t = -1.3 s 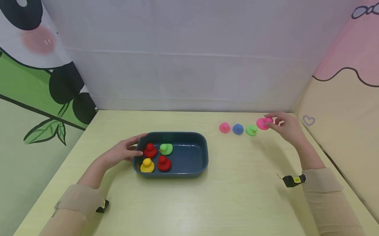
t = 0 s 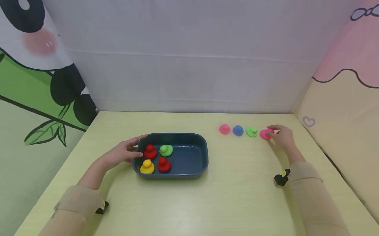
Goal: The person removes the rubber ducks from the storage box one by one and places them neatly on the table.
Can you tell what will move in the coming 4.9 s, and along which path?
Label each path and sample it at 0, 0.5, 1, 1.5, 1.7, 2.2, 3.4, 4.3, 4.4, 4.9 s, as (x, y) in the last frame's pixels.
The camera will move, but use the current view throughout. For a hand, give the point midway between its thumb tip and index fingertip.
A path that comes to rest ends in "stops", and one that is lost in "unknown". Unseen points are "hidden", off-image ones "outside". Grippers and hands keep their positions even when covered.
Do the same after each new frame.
right hand: (261, 129) (261, 130) (263, 132) (264, 129) (264, 129) (262, 130) (265, 125) (253, 118) (250, 118) (235, 117)

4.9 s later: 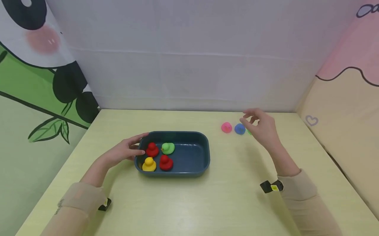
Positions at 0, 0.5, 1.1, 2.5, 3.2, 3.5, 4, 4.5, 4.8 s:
red rubber duck: (166, 163) (166, 163) (166, 163) (166, 163) (165, 162) (166, 163) (169, 159) (176, 154) (181, 152)
right hand: (237, 116) (217, 121) (188, 138) (159, 159) (159, 160) (159, 160) (163, 156) (171, 150) (176, 148)

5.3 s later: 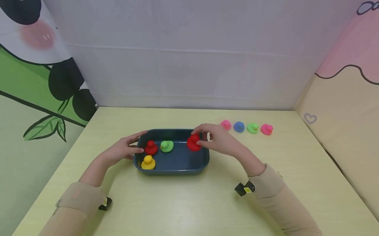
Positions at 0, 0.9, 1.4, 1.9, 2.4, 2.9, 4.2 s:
red rubber duck: (194, 143) (223, 136) (228, 138) (229, 141) stops
right hand: (190, 139) (218, 132) (223, 135) (223, 138) stops

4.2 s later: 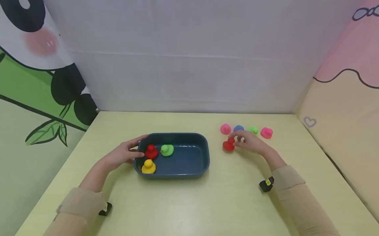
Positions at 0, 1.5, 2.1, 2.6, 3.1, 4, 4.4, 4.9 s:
right hand: (226, 142) (227, 139) (226, 140) (226, 138) (223, 141) (224, 136) (219, 132) (203, 131)

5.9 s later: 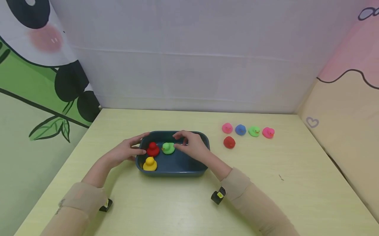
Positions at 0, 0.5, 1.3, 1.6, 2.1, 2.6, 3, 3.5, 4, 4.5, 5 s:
green rubber duck: (168, 148) (168, 148) (169, 150) (169, 151) (172, 150) (180, 144) (191, 136) (204, 132) (222, 129) (238, 132) (245, 136)
right hand: (169, 141) (163, 146) (161, 149) (161, 149) (164, 147) (172, 142) (184, 135) (199, 131) (218, 129) (234, 131) (241, 137)

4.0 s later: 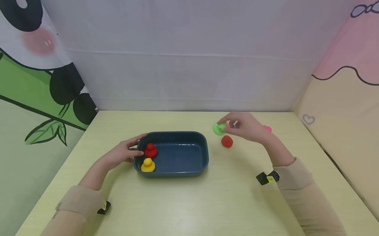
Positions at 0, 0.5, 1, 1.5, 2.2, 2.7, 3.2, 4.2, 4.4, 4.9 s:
green rubber duck: (219, 128) (234, 131) (242, 135) (242, 141) stops
right hand: (215, 128) (231, 130) (238, 136) (238, 140) (238, 141) (238, 139) (235, 134) (203, 133) (193, 134) (173, 141)

